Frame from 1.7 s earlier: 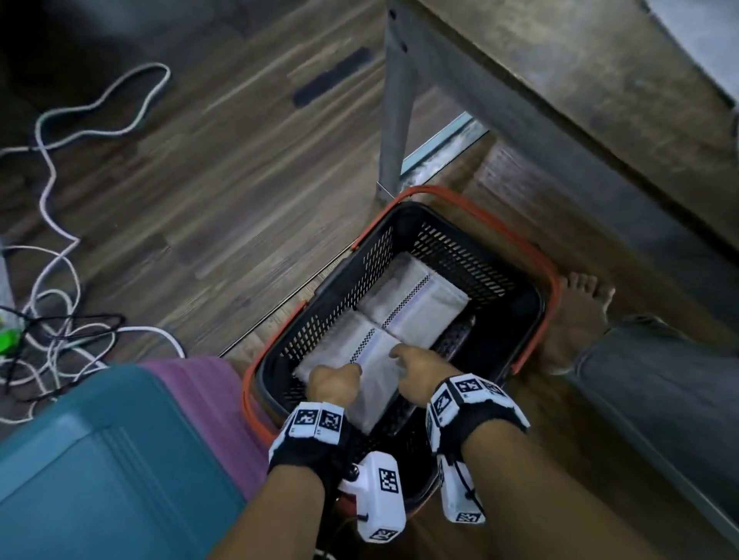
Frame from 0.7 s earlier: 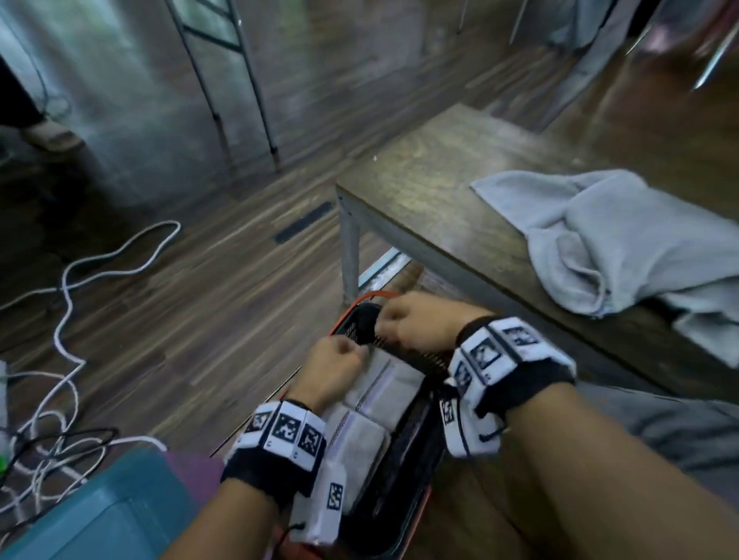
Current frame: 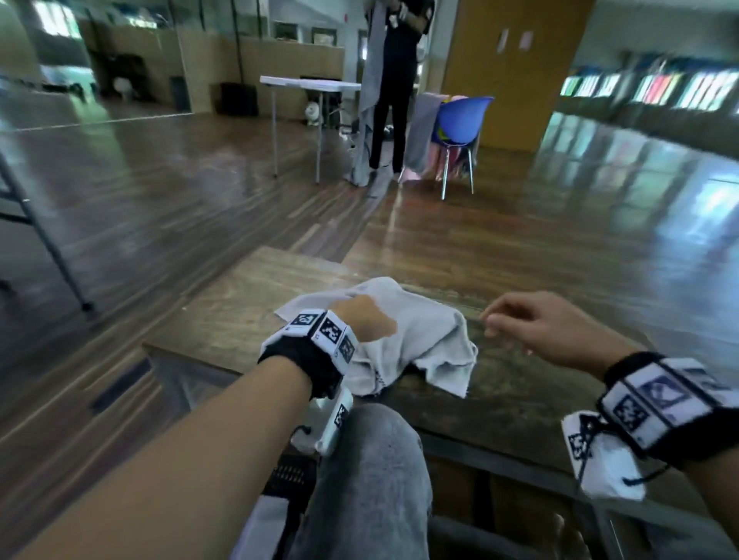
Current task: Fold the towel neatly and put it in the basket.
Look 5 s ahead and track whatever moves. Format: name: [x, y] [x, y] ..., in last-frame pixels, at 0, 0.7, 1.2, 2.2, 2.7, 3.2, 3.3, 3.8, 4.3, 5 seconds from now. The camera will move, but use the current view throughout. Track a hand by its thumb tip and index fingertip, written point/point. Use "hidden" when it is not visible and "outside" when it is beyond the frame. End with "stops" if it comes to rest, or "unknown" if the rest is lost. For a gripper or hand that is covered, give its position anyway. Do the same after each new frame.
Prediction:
grey towel with checkered stripe: [418, 331] [464, 298] [535, 321] [562, 339] [552, 352] [553, 365] [555, 355] [550, 326] [528, 391] [536, 398]
left hand: [388, 323]/[381, 331] [419, 219]/[426, 213] [520, 266]/[535, 249] [544, 300]/[517, 280] [569, 297]/[567, 274] [547, 349]/[551, 330] [515, 335]/[517, 337] [482, 261]/[486, 263] [491, 347]/[467, 355] [531, 375]/[519, 377]
right hand: [486, 318]/[482, 324] [529, 269]/[527, 257] [562, 325]/[570, 307] [611, 322]/[611, 325] [570, 324]/[577, 302] [575, 338]/[584, 340] [603, 327]/[609, 331] [668, 316]/[653, 316] [591, 370]/[599, 386] [553, 380]/[551, 381]

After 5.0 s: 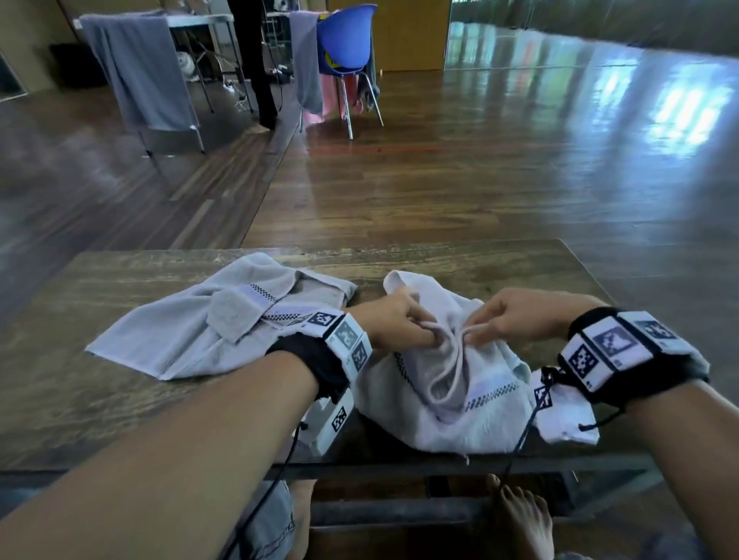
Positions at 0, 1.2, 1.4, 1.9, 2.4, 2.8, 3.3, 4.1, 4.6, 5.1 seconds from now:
grey towel with checkered stripe: [445, 369] [440, 202] [437, 235] [442, 229] [440, 280] [469, 302] [464, 352] [452, 366] [448, 345] [454, 376]
left hand: [434, 341]/[418, 350] [354, 178]/[360, 164] [353, 223]/[363, 222] [361, 212]/[370, 201] [359, 309]/[338, 316] [366, 296]/[354, 310] [361, 323]/[349, 333] [338, 360]/[335, 366] [365, 332]/[353, 336] [358, 310]/[347, 320]
right hand: [461, 340]/[458, 344] [547, 163]/[549, 146] [523, 214]/[519, 216] [534, 211]/[529, 209] [559, 309]/[555, 313] [608, 302]/[602, 311] [575, 333]/[584, 355] [549, 339]/[564, 359] [518, 330]/[518, 346] [546, 303]/[562, 331]

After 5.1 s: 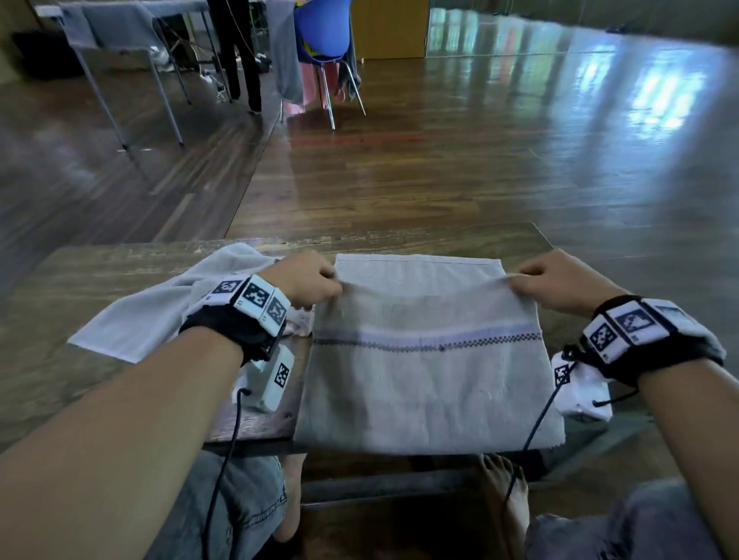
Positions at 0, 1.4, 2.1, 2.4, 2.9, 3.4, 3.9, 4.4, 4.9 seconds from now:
grey towel with checkered stripe: [427, 352] [422, 350] [426, 341] [430, 346] [447, 345] stops
left hand: [335, 294]/[325, 304] [341, 291]/[339, 294] [356, 261]/[346, 271] [425, 288]/[433, 277] [456, 278]/[438, 263] [456, 260]/[440, 264] [452, 245]/[438, 253] [450, 249]/[438, 249] [451, 251]/[441, 251]
right hand: [511, 281]/[526, 305] [483, 294]/[491, 299] [464, 280]/[474, 281] [450, 267]/[454, 268] [449, 266]/[449, 264] [476, 258]/[473, 239] [459, 254]/[450, 249] [454, 251]/[449, 247] [450, 253]/[450, 253]

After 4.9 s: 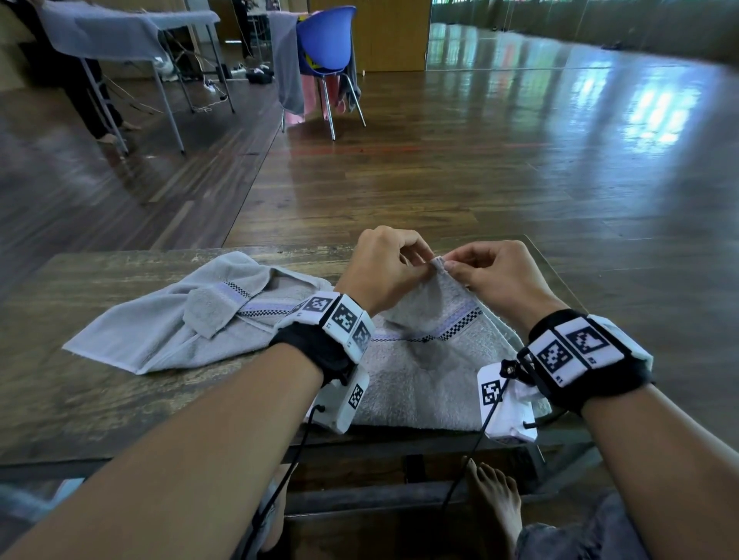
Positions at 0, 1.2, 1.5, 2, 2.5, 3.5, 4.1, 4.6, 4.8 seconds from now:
grey towel with checkered stripe: [433, 352] [428, 341] [424, 336] [426, 338] [430, 235] [445, 370] [449, 362] [437, 247] [432, 265]
left hand: [441, 263]/[431, 264] [421, 281]/[409, 281] [371, 283]/[361, 288] [337, 282]/[332, 261] [329, 179]/[325, 171] [345, 343]/[331, 344] [357, 322]/[350, 322] [332, 233]/[331, 229] [332, 286]/[333, 279]
right hand: [440, 265]/[441, 265] [468, 235]/[469, 241] [521, 234]/[519, 235] [526, 251]/[528, 265] [565, 164]/[564, 171] [525, 328]/[542, 337] [526, 329]/[539, 330] [552, 225]/[557, 218] [535, 296]/[537, 284]

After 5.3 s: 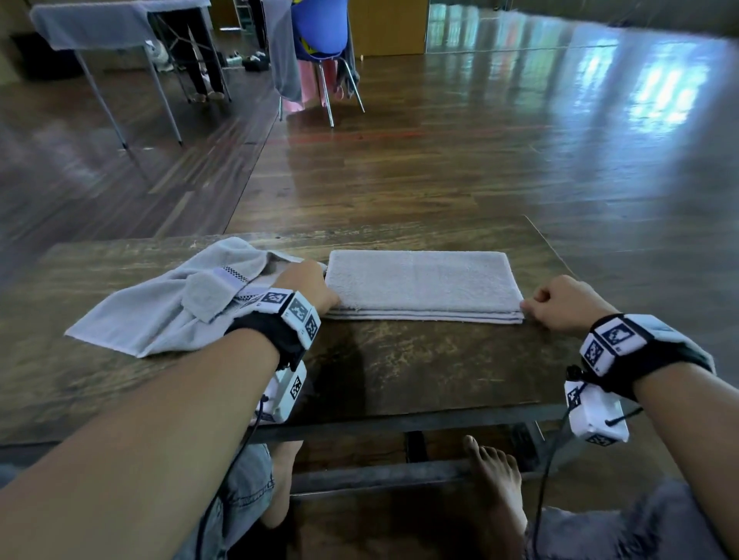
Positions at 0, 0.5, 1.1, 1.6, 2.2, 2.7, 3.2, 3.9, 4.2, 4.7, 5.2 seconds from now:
grey towel with checkered stripe: [423, 285] [423, 286] [426, 316] [420, 314] [410, 315] [417, 305] [427, 301] [415, 272] [408, 323] [409, 314] [407, 308]
left hand: [333, 299]/[328, 297] [329, 305]/[314, 296] [393, 309]/[378, 308] [410, 333]/[399, 290] [393, 324]/[362, 283] [358, 312]/[358, 308] [372, 336]/[398, 326] [367, 244]/[358, 264] [361, 308]/[352, 316] [372, 291]/[367, 286] [371, 270]/[381, 269]
right hand: [521, 304]/[539, 323] [533, 305]/[548, 315] [458, 308]/[464, 320] [415, 344]/[424, 293] [421, 303]/[438, 283] [430, 316]/[429, 298] [458, 313]/[438, 291] [442, 284]/[440, 280] [444, 314]/[444, 319] [446, 286]/[461, 285] [437, 284]/[444, 285]

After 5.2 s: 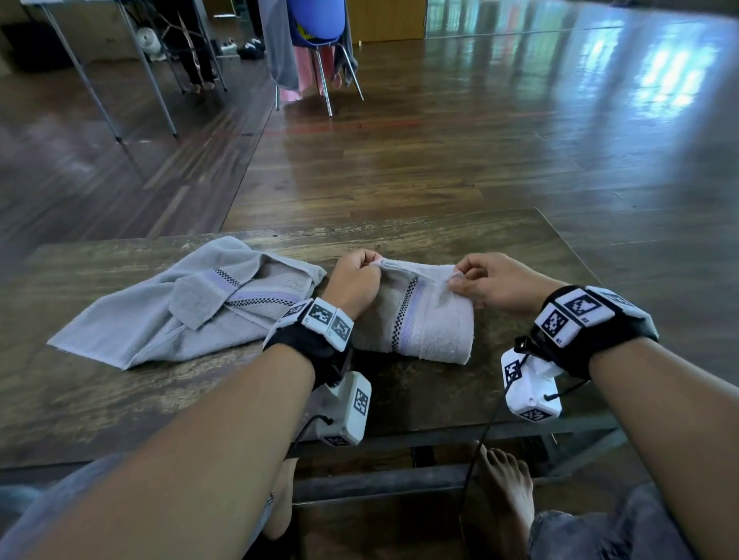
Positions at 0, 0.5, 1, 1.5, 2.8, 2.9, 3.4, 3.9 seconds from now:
grey towel with checkered stripe: [416, 312] [413, 326] [416, 321] [411, 333] [375, 258] [320, 228] outside outside
left hand: [375, 271]/[387, 269] [370, 278]/[372, 289] [377, 276]/[370, 280] [385, 306]/[365, 286] [367, 231]/[344, 226] [295, 203]/[266, 188] outside outside
right hand: [447, 285]/[455, 286] [443, 289]/[446, 283] [448, 286]/[461, 288] [467, 310]/[489, 335] [398, 245]/[431, 246] [332, 208]/[378, 218] outside outside

